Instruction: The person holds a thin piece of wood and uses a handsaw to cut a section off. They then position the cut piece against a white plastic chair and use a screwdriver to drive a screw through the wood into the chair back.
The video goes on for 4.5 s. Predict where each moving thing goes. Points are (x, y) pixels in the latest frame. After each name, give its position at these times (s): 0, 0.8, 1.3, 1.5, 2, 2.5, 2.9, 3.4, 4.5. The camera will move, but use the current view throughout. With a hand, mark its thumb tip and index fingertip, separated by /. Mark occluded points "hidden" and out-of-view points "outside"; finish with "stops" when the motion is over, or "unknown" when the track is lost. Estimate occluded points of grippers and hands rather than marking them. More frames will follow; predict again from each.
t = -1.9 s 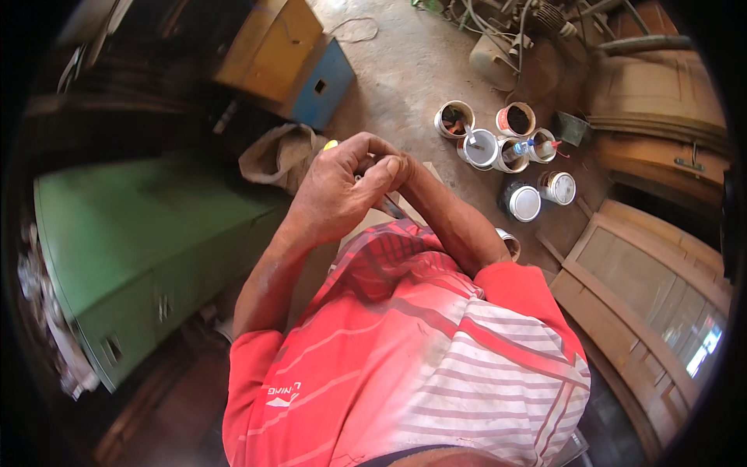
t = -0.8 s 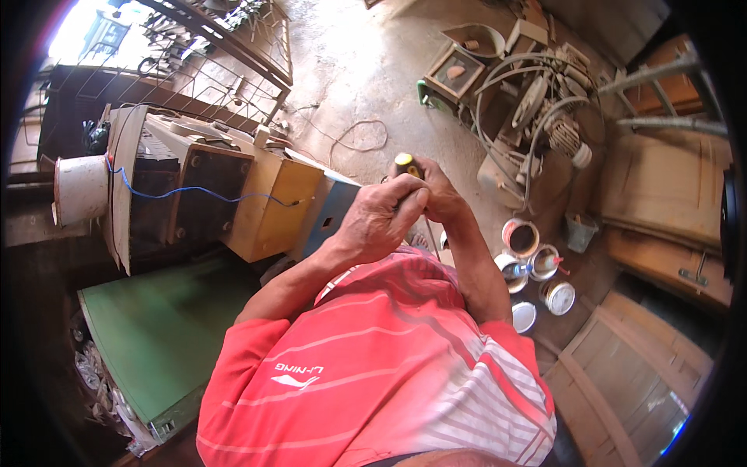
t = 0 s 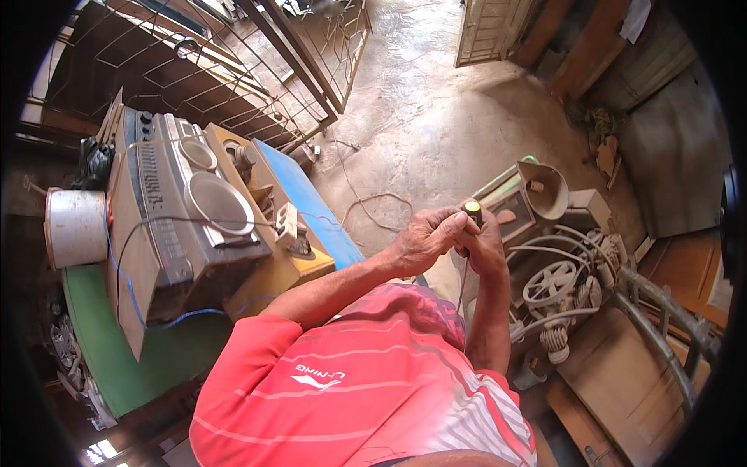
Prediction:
long screwdriver with black and yellow handle: (470, 231) (462, 11) outside outside outside outside outside outside outside
bunch of small metal screws: hidden (404, 13) (394, 14) (391, 1) outside outside outside outside hidden
left hand: (462, 215)/(474, 232) outside (391, 7)/(396, 6) outside outside outside outside outside outside
right hand: (452, 221)/(456, 220) (442, 15)/(446, 14) (420, 0)/outside outside outside outside outside outside outside

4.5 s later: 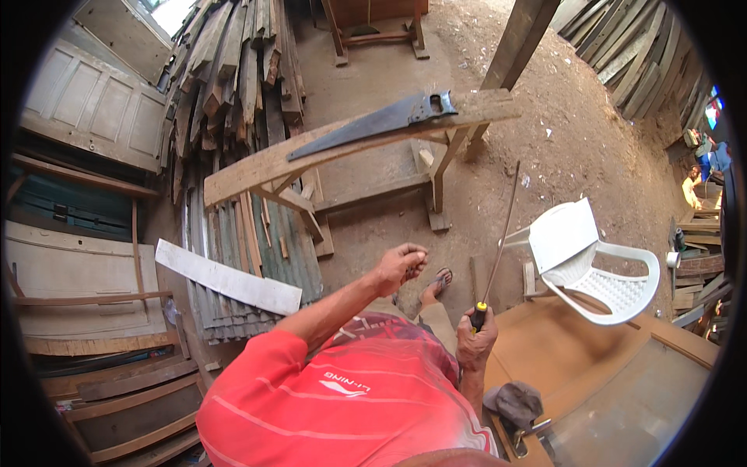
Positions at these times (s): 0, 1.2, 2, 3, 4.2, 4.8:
long screwdriver with black and yellow handle: (482, 302) (485, 165) (542, 138) (525, 148) (491, 164) (480, 155)
bunch of small metal screws: hidden hidden hidden (519, 152) hidden (509, 167)
left hand: (422, 255)/(424, 254) (467, 167)/(469, 174) (532, 148)/(527, 148) (542, 163)/(534, 162) (542, 177)/(526, 181) (531, 175)/(517, 180)
right hand: (465, 317)/(469, 316) (484, 175)/(488, 176) (522, 158)/(525, 146) (524, 172)/(510, 163) (494, 191)/(476, 191) (509, 184)/(483, 195)

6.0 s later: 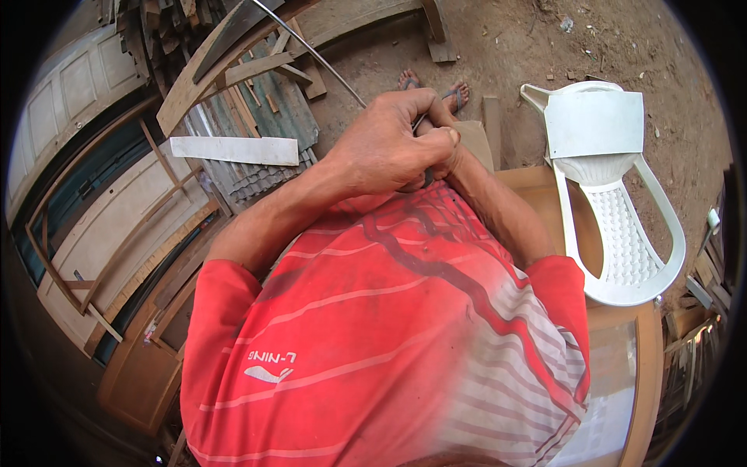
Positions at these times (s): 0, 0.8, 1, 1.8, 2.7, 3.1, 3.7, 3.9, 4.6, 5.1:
long screwdriver with black and yellow handle: (360, 102) (362, 102) (385, 100) (377, 109) (375, 101) (349, 104) outside outside outside outside
bunch of small metal screws: (418, 123) (406, 134) (381, 141) hidden hidden hidden (326, 106) (322, 101) hidden hidden
left hand: (452, 137)/(444, 142) (439, 152)/(435, 151) (408, 166)/(417, 157) (366, 173)/(405, 153) (364, 175)/(393, 153) (358, 184)/(383, 161) (320, 90)/(333, 72) (317, 77)/(328, 71) (334, 60)/(342, 53) (339, 55)/(354, 51)
right hand: (394, 143)/(386, 147) (402, 150)/(392, 138) (387, 152)/(386, 134) (371, 169)/(397, 146) (377, 161)/(401, 137) (365, 164)/(389, 138) (423, 4)/(437, 7) outside/(416, 2) outside outside

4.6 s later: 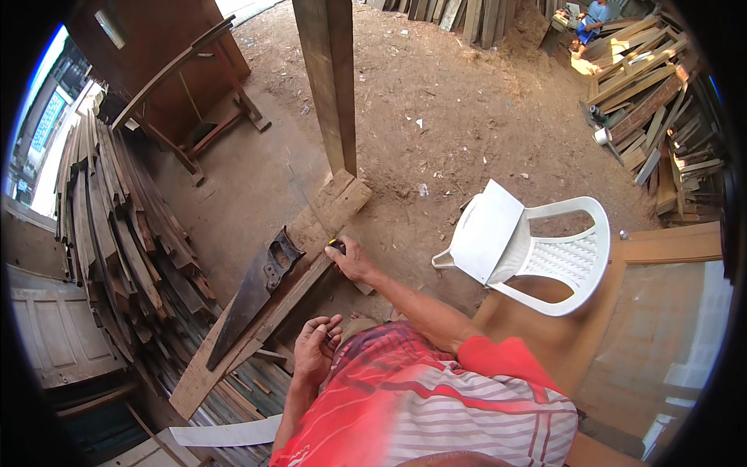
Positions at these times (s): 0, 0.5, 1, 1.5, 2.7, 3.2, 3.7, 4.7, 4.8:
left hand: (322, 326)/(324, 320) (322, 322)/(328, 316) (324, 326)/(329, 317) (361, 307)/(368, 304) (448, 121)/(450, 123) (445, 55)/(447, 61) (441, 47)/(444, 48) outside outside
right hand: (328, 248)/(335, 245) (330, 264)/(341, 257) (347, 254)/(349, 254) (407, 278)/(413, 284) (461, 154)/(461, 161) (474, 97)/(477, 104) (476, 54)/(481, 58) outside outside/(388, 0)

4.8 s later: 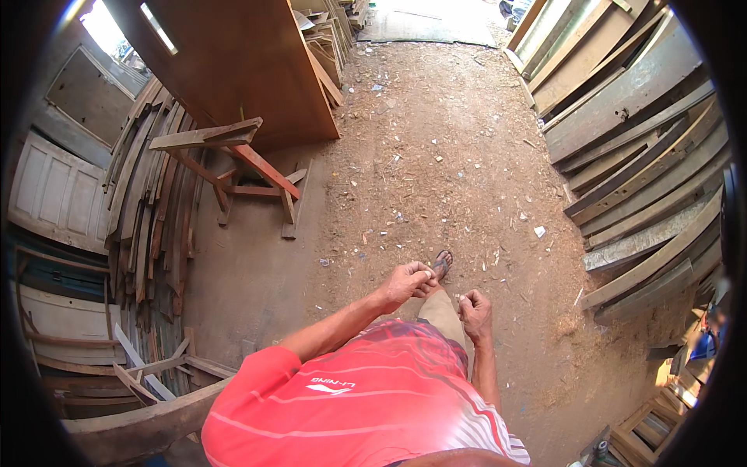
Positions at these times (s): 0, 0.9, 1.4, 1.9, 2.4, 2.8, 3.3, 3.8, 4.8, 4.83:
left hand: (429, 273)/(433, 275) (442, 98)/(445, 106) (428, 44)/(426, 50) (419, 10)/(421, 12) (402, 7)/(404, 9) outside outside outside outside outside
right hand: (463, 296)/(462, 305) (447, 96)/(453, 99) (429, 47)/(431, 52) (422, 9)/(420, 11) outside/(416, 1) outside outside outside outside outside

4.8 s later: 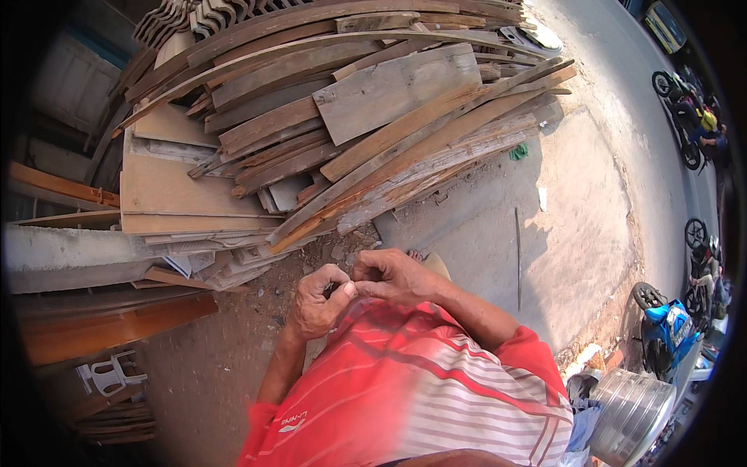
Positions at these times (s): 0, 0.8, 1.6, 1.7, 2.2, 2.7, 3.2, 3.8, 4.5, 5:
bunch of small metal screws: (331, 288) (370, 286) (359, 290) (353, 290) hidden hidden hidden hidden (292, 317) (295, 378)
left hand: (349, 287)/(346, 290) (394, 278)/(387, 280) (381, 281)/(377, 281) (373, 282)/(370, 282) (304, 294)/(311, 300) (293, 328)/(304, 333) (310, 305)/(320, 308) (310, 285)/(320, 288) (282, 325)/(275, 309) (289, 387)/(280, 372)
right hand: (358, 289)/(364, 280) (400, 281)/(397, 275) (384, 279)/(383, 269) (377, 281)/(377, 270) (322, 246)/(329, 241) (329, 88)/(330, 83) (339, 74)/(343, 66) (319, 52)/(322, 49) (321, 257)/(321, 253) (291, 365)/(280, 369)

